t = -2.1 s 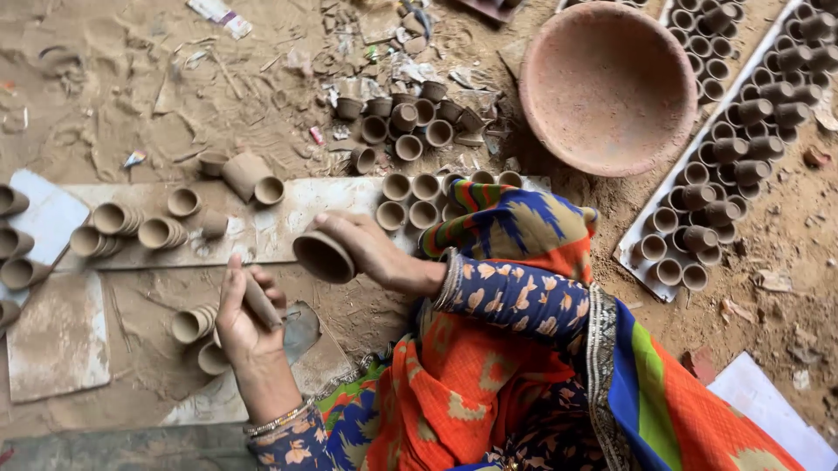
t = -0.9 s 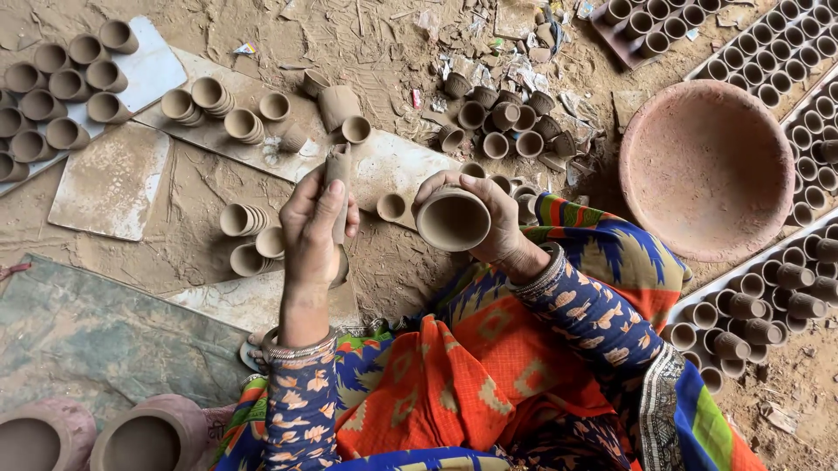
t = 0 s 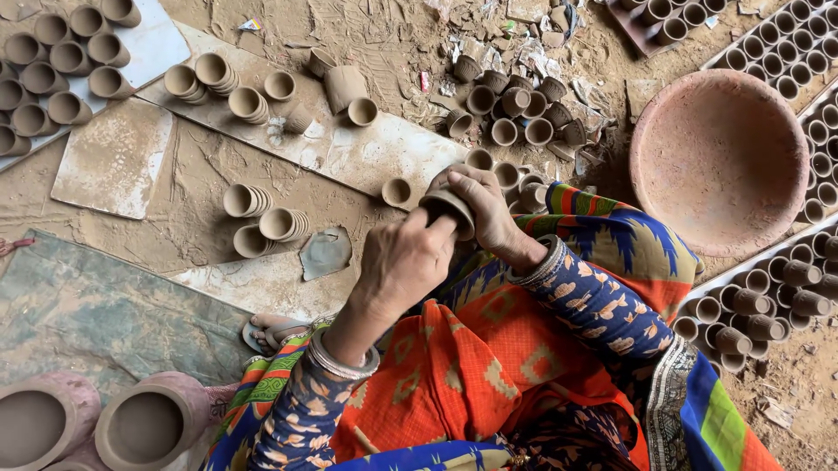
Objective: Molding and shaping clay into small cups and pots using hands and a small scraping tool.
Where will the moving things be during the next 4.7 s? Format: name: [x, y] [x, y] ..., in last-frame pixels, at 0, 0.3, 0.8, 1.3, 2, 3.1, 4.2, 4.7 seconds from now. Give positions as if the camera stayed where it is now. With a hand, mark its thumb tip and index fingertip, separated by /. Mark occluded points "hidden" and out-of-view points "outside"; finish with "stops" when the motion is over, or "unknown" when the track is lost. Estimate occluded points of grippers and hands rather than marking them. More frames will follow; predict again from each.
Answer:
small patterned clay cup: [449, 212] [444, 205] [450, 207] [460, 201] [467, 199] [458, 219] [464, 210] [460, 202]
flat clay-covered scraping tool: [432, 220] [436, 220] [443, 220] [451, 221] [363, 191] hidden hidden hidden
left hand: [448, 229]/[448, 220] [439, 226]/[437, 223] [454, 229]/[455, 231] [442, 223]/[463, 216] [362, 192]/[375, 163] [462, 238]/[463, 234] [468, 230]/[469, 228] [454, 226]/[457, 223]
right hand: [458, 170]/[433, 190] [452, 181]/[439, 188] [455, 179]/[443, 189] [474, 161]/[444, 183] [485, 144]/[445, 169] [455, 189]/[441, 201] [458, 189]/[448, 186] [463, 179]/[454, 186]

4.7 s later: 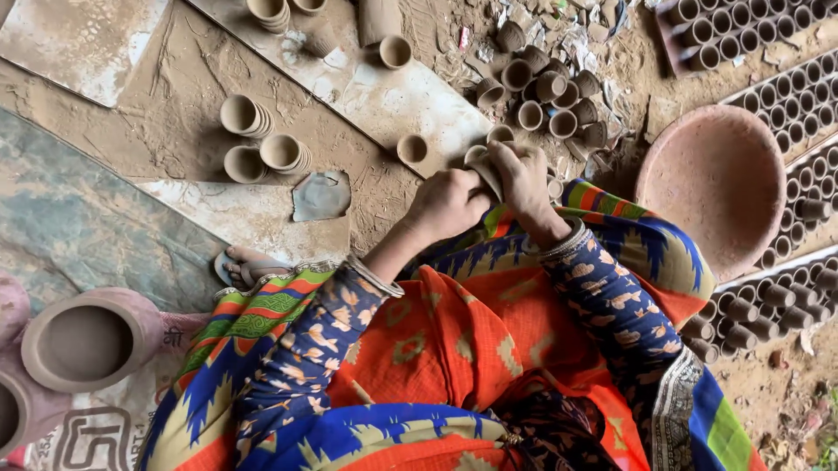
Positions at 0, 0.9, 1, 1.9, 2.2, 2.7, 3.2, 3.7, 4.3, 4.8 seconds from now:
small patterned clay cup: [488, 174] [485, 182] [486, 175] [523, 171] [520, 166] [506, 177] [497, 176] [507, 191] [481, 136] [455, 149]
flat clay-covered scraping tool: hidden hidden hidden [436, 139] [444, 142] [487, 167] [494, 175] [438, 139] [455, 137] [417, 121]
left hand: [480, 196]/[482, 194] [488, 203]/[486, 199] [476, 196]/[468, 191] [444, 146]/[457, 119] [456, 151]/[468, 122] [501, 184]/[498, 168] [501, 188]/[506, 174] [451, 151]/[461, 130] [461, 154]/[458, 103] [428, 128]/[430, 108]
right hand: [501, 150]/[487, 155] [494, 161]/[482, 161] [494, 157]/[484, 149] [527, 138]/[495, 155] [536, 133]/[489, 155] [518, 145]/[489, 151] [505, 151]/[494, 144] [518, 149]/[483, 162] [517, 115]/[468, 123] [491, 132]/[469, 120]

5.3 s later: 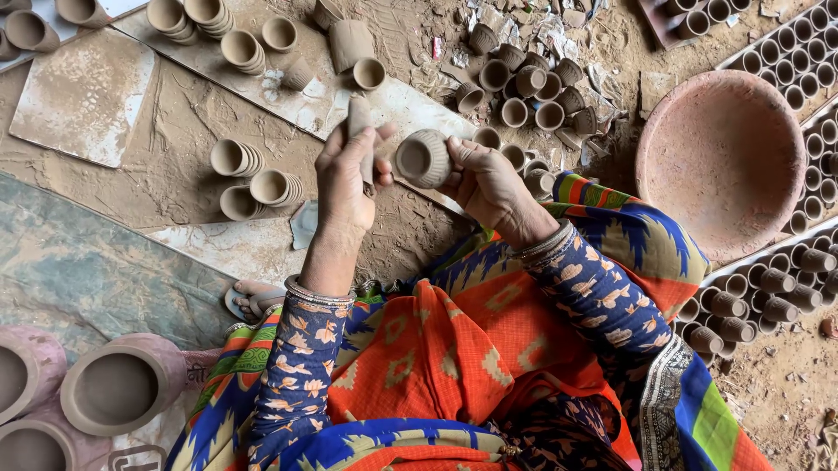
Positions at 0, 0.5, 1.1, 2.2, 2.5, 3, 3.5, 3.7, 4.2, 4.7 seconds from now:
small patterned clay cup: [424, 158] [419, 145] [430, 147] [432, 130] [432, 130] [439, 131] [440, 134] [436, 135] [430, 144] [421, 142]
flat clay-covered scraping tool: [360, 139] [381, 133] [366, 129] [426, 137] [429, 136] hidden hidden hidden [409, 130] [389, 130]
left hand: [366, 130]/[369, 113] [382, 132]/[383, 105] [364, 122]/[372, 97] [433, 150]/[430, 118] [431, 155]/[432, 127] [432, 149]/[428, 120] [431, 157]/[424, 125] [434, 160]/[429, 129] [410, 146]/[409, 121] [388, 139]/[389, 108]
right hand: [454, 139]/[438, 144] [454, 150]/[441, 144] [468, 130]/[446, 131] [446, 156]/[437, 138] [448, 157]/[441, 142] [449, 155]/[442, 143] [449, 157]/[444, 149] [446, 157]/[441, 149] [446, 162]/[440, 154] [444, 165]/[434, 153]

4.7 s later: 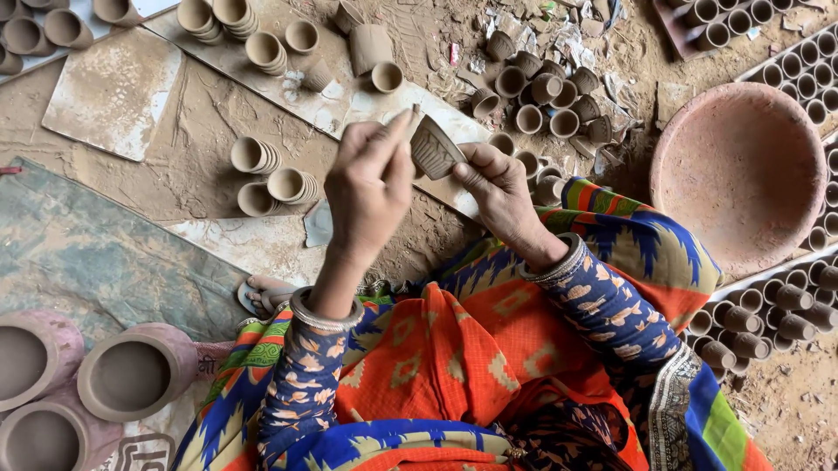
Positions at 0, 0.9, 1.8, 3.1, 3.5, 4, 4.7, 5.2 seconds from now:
small patterned clay cup: [436, 147] [465, 139] [460, 141] [457, 156] [447, 140] [443, 148] [449, 137] [454, 150]
flat clay-covered scraping tool: [405, 135] hidden hidden [421, 130] [404, 142] [402, 130] [454, 154] [432, 130]
left hand: [403, 144]/[405, 113] [455, 171]/[445, 135] [459, 171]/[442, 140] [425, 142]/[415, 109] [401, 135]/[400, 106] [401, 136]/[391, 96] [456, 175]/[460, 138] [443, 158]/[440, 127]
right hand: [458, 170]/[449, 158] [463, 165]/[462, 151] [463, 169]/[460, 158] [487, 146]/[465, 158] [455, 174]/[449, 149] [446, 189]/[441, 163] [451, 172]/[450, 161] [455, 177]/[452, 165]

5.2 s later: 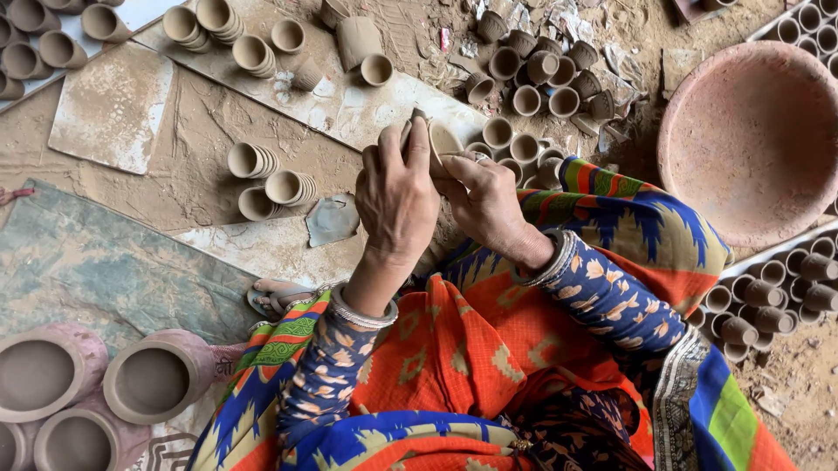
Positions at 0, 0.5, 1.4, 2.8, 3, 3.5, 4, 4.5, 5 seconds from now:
small patterned clay cup: [441, 147] [448, 138] [440, 133] [444, 140] [451, 139] [450, 137] [451, 135] [445, 135] [454, 135]
flat clay-covered scraping tool: [415, 128] [443, 153] [438, 149] [412, 127] [424, 137] [411, 135] [398, 133] [387, 132] [429, 123]
left hand: [430, 156]/[423, 125] [448, 165]/[444, 136] [438, 179]/[442, 133] [404, 159]/[413, 111] [425, 168]/[436, 124] [447, 171]/[444, 127] [443, 165]/[437, 130] [389, 148]/[389, 99] [432, 158]/[441, 119]
right hand: [444, 174]/[440, 162] [449, 165]/[448, 153] [447, 171]/[440, 149] [450, 179]/[443, 154] [451, 176]/[445, 149] [448, 171]/[447, 156] [450, 168]/[450, 154] [457, 165]/[449, 146] [463, 154]/[454, 139]

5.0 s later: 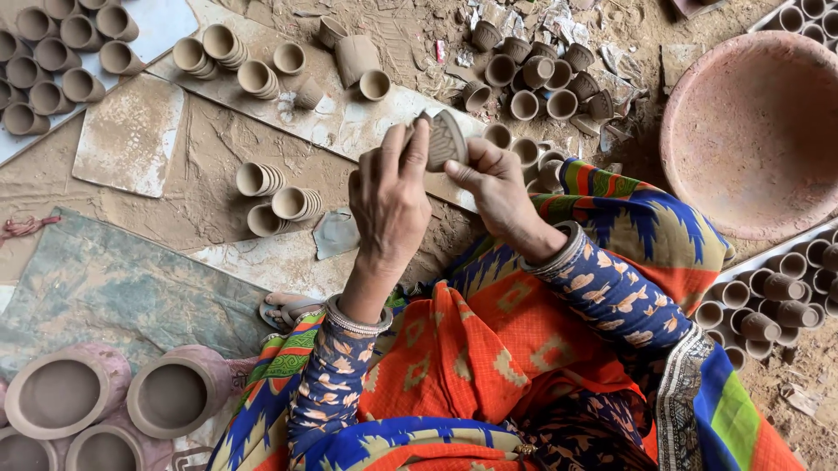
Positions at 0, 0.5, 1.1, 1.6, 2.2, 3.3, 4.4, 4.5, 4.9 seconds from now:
flat clay-covered scraping tool: [416, 132] [400, 135] [378, 139] [414, 136] [392, 138] [434, 164] [431, 173] stops
left hand: [422, 166]/[428, 128] [435, 176]/[432, 133] [381, 156]/[373, 111] [419, 173]/[422, 131] [394, 166]/[394, 116] [424, 177]/[411, 133] [427, 179]/[399, 153] [427, 180]/[417, 160] [424, 176]/[417, 153]
right hand: [453, 159]/[444, 146] [459, 155]/[449, 143] [456, 153]/[436, 128] [449, 164]/[441, 154] [467, 143]/[453, 142] [460, 156]/[449, 135] [451, 164]/[446, 146] stops

